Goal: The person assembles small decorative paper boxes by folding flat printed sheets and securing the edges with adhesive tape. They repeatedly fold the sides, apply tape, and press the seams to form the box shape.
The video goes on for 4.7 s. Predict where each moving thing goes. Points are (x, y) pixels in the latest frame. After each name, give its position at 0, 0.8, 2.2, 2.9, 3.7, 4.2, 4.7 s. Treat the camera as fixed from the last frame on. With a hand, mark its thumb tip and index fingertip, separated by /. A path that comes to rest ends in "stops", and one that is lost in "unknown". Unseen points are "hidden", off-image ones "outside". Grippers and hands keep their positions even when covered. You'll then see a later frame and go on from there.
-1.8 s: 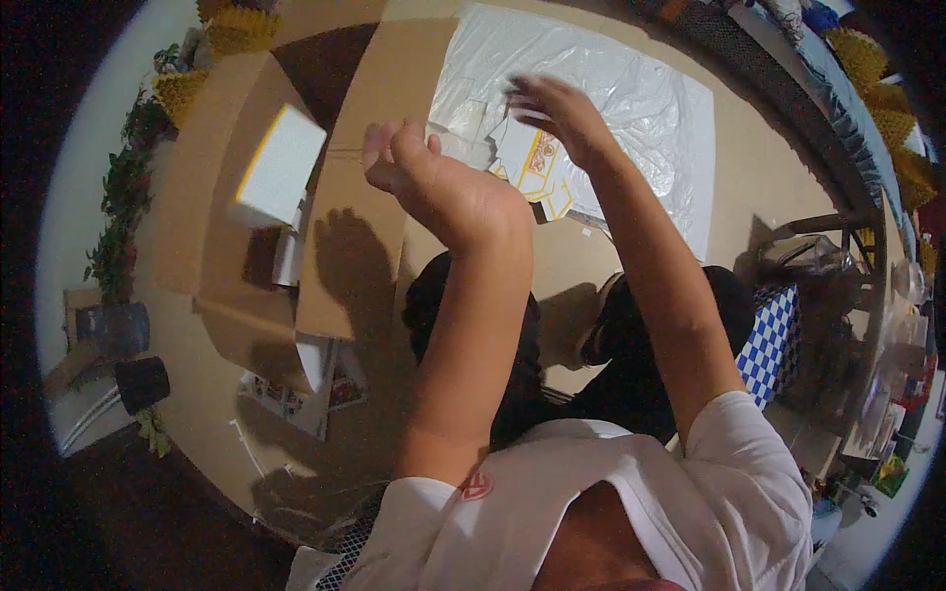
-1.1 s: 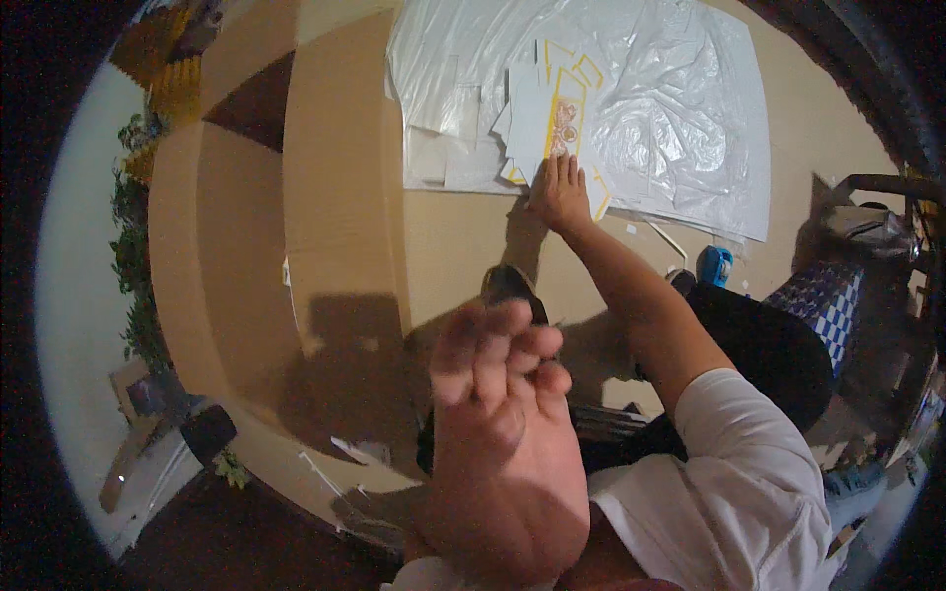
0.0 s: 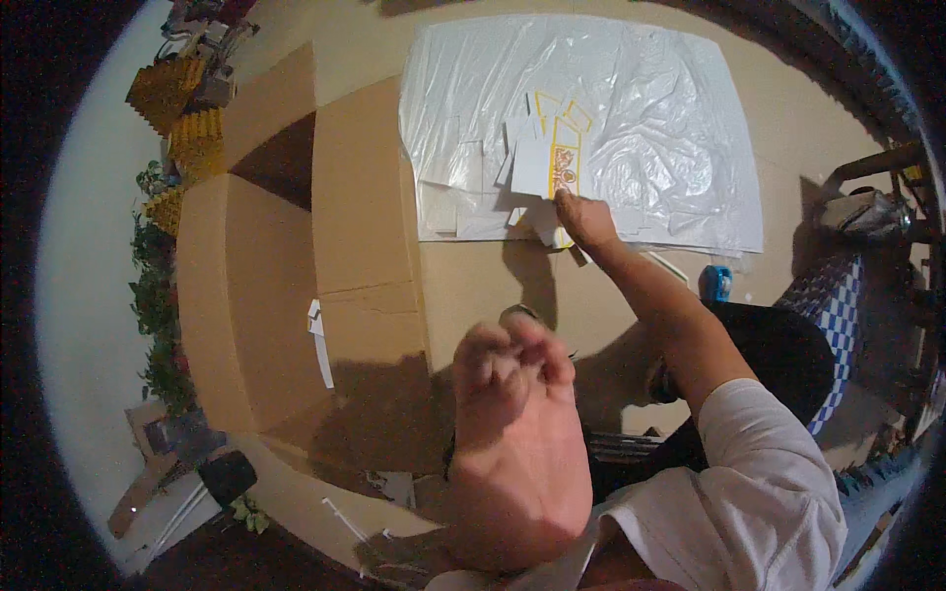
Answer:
white box sheet with yellow border and orange ornament: (550, 168) (607, 192) (760, 197) (685, 301) (741, 367) (766, 321) (725, 318)
left hand: (518, 394)/(496, 335) (579, 234)/(562, 206) (647, 71)/outside (587, 112)/(520, 79) (704, 201)/(717, 97) (679, 265)/(714, 202) (653, 258)/(685, 181)
right hand: (561, 209)/(565, 204) (619, 147)/(622, 150) (737, 118)/(713, 126) (721, 112)/(674, 117) (706, 141)/(646, 141) (706, 212)/(655, 188) (705, 192)/(697, 203)

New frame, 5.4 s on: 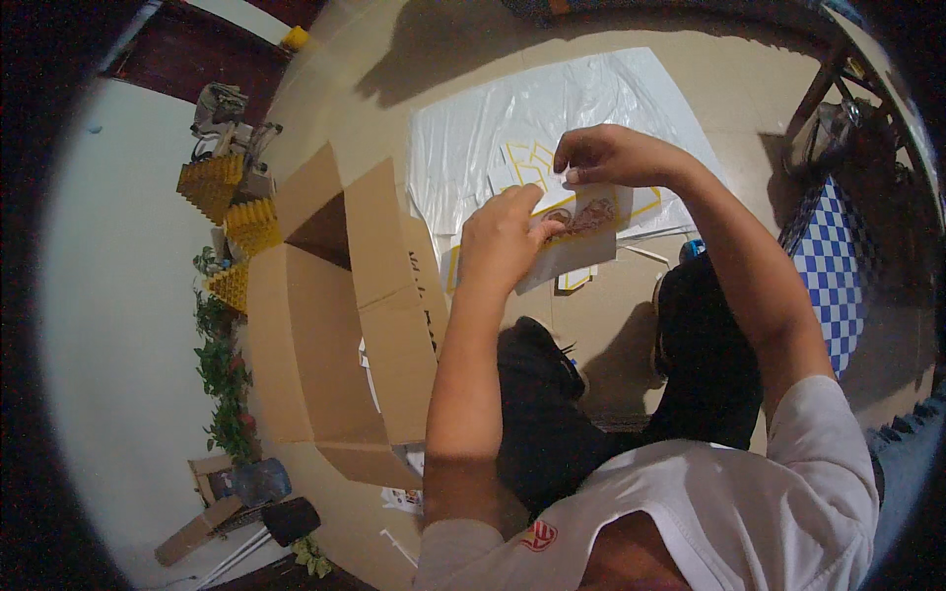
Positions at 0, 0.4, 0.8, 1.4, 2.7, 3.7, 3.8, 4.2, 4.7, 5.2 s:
white box sheet with yellow border and orange ornament: (569, 229) (558, 220) (570, 219) (559, 217) (568, 193) (573, 182) (574, 198) (569, 235) (555, 231) (560, 175)
left hand: (559, 225)/(538, 193) (537, 206)/(508, 193) (571, 209)/(530, 147) (542, 194)/(534, 199) (530, 211)/(528, 205) (516, 202)/(512, 178) (520, 199)/(515, 172) (543, 190)/(518, 165) (539, 186)/(487, 145) (527, 191)/(489, 156)
right hand: (574, 182)/(561, 169) (584, 175)/(549, 133) (576, 180)/(545, 138) (573, 155)/(548, 137) (591, 115)/(601, 121) (611, 81)/(603, 71) (600, 89)/(592, 81) (574, 123)/(559, 114) (559, 186)/(554, 166) (578, 113)/(579, 130)

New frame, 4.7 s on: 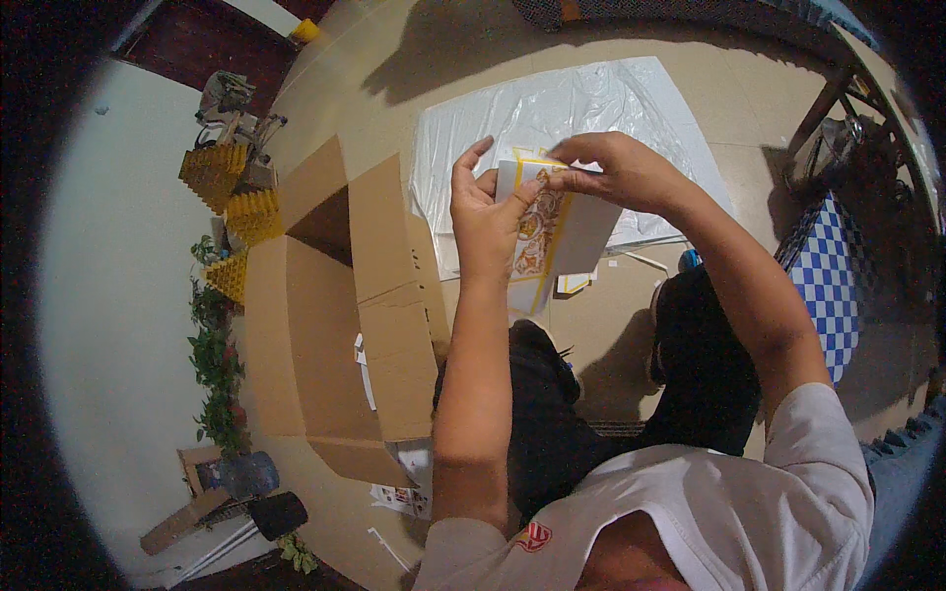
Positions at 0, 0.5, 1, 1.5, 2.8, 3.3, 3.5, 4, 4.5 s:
white box sheet with yellow border and orange ornament: (553, 229) (561, 175) (547, 165) (532, 190) (525, 186) (520, 188) (521, 185) (518, 173) (544, 189)
left hand: (539, 183)/(491, 142) (528, 188)/(491, 153) (515, 189)/(477, 143) (521, 185)/(478, 133) (498, 163)/(492, 143) (508, 166)/(492, 147) (512, 164)/(494, 145) (493, 167)/(490, 151) (522, 168)/(515, 157)
right hand: (559, 184)/(555, 165) (580, 115)/(580, 132) (580, 119)/(569, 99) (546, 170)/(534, 176) (564, 122)/(547, 123) (545, 130)/(526, 131) (536, 151)/(521, 140) (556, 132)/(559, 100) (557, 140)/(553, 142)

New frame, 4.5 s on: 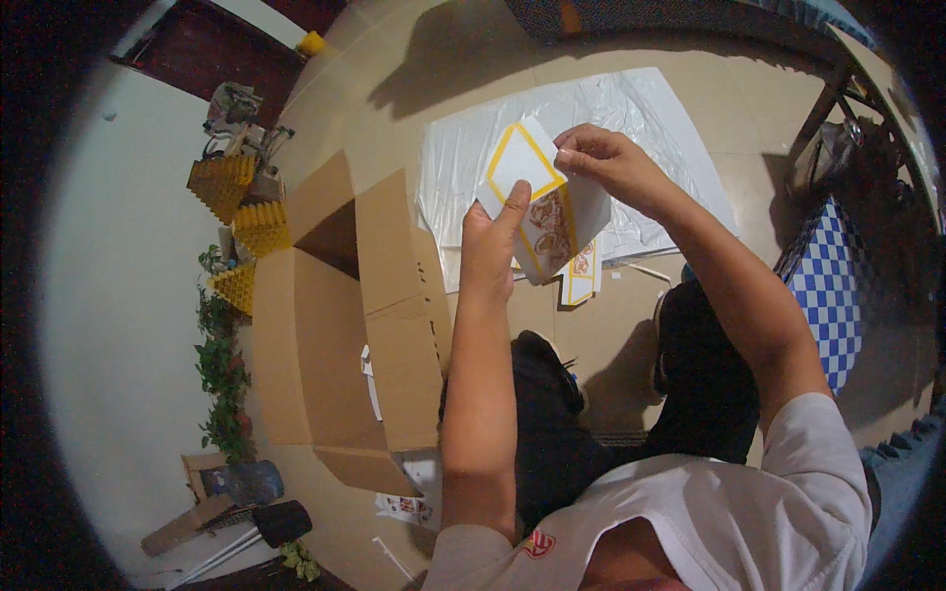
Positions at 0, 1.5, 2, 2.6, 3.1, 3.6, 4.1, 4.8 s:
white box sheet with yellow border and orange ornament: (547, 207) (539, 234) (527, 223) (538, 210) (578, 174) (520, 160) (481, 164) (463, 141)
left hand: (526, 187)/(519, 175) (491, 179)/(482, 174) (486, 176)/(471, 172) (523, 186)/(497, 164) (569, 202)/(564, 190) (536, 188)/(530, 177) (506, 182)/(491, 168) (543, 205)/(514, 173)
right hand: (559, 158)/(556, 159) (534, 220)/(532, 178) (526, 224)/(537, 175) (530, 210)/(521, 201) (573, 141)/(557, 150) (548, 171)/(543, 187) (554, 155)/(553, 170) (562, 172)/(552, 170)

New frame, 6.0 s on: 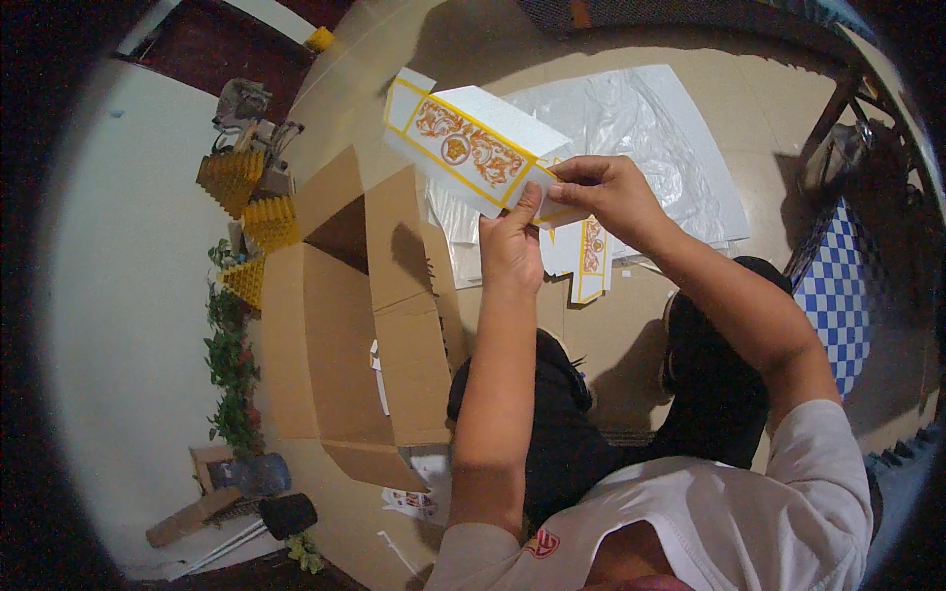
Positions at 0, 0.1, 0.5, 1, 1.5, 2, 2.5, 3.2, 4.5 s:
white box sheet with yellow border and orange ornament: (470, 145) (484, 146) (471, 140) (477, 145) (468, 166) (548, 217) (558, 232) (566, 234) (536, 230)
left hand: (530, 185)/(507, 164) (519, 182)/(503, 161) (528, 181)/(503, 165) (532, 180)/(515, 169) (461, 173)/(458, 163) (537, 186)/(532, 175) (526, 178)/(519, 162) (543, 177)/(540, 167) (450, 183)/(466, 172)
right hand: (554, 191)/(549, 181) (552, 193)/(547, 184) (557, 168)/(555, 160) (553, 178)/(550, 174) (555, 196)/(560, 196) (562, 133)/(558, 140) (561, 167)/(556, 175) (555, 162)/(551, 167) (566, 156)/(573, 146)

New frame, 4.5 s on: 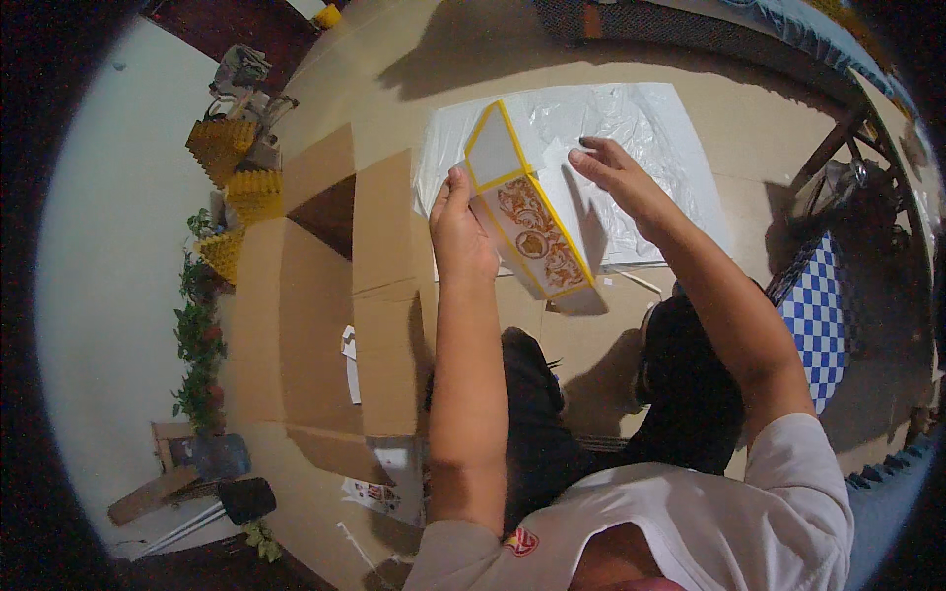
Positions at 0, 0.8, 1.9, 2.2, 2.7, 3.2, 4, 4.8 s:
white box sheet with yellow border and orange ornament: (535, 225) (552, 231) (572, 224) (585, 226) (559, 139) (594, 160) (631, 187) (626, 188)
left hand: (455, 168)/(472, 159) (474, 174)/(461, 176) (561, 210)/(556, 197) (565, 217)/(563, 204) (519, 182)/(518, 186) (534, 200)/(531, 206) (583, 216)/(578, 220) (585, 216)/(580, 220)
right hand: (574, 156)/(579, 148) (565, 181)/(565, 161) (574, 214)/(572, 198) (593, 222)/(591, 206) (662, 111)/(661, 92) (699, 323)/(705, 316) (687, 310)/(689, 311) (691, 317)/(686, 320)

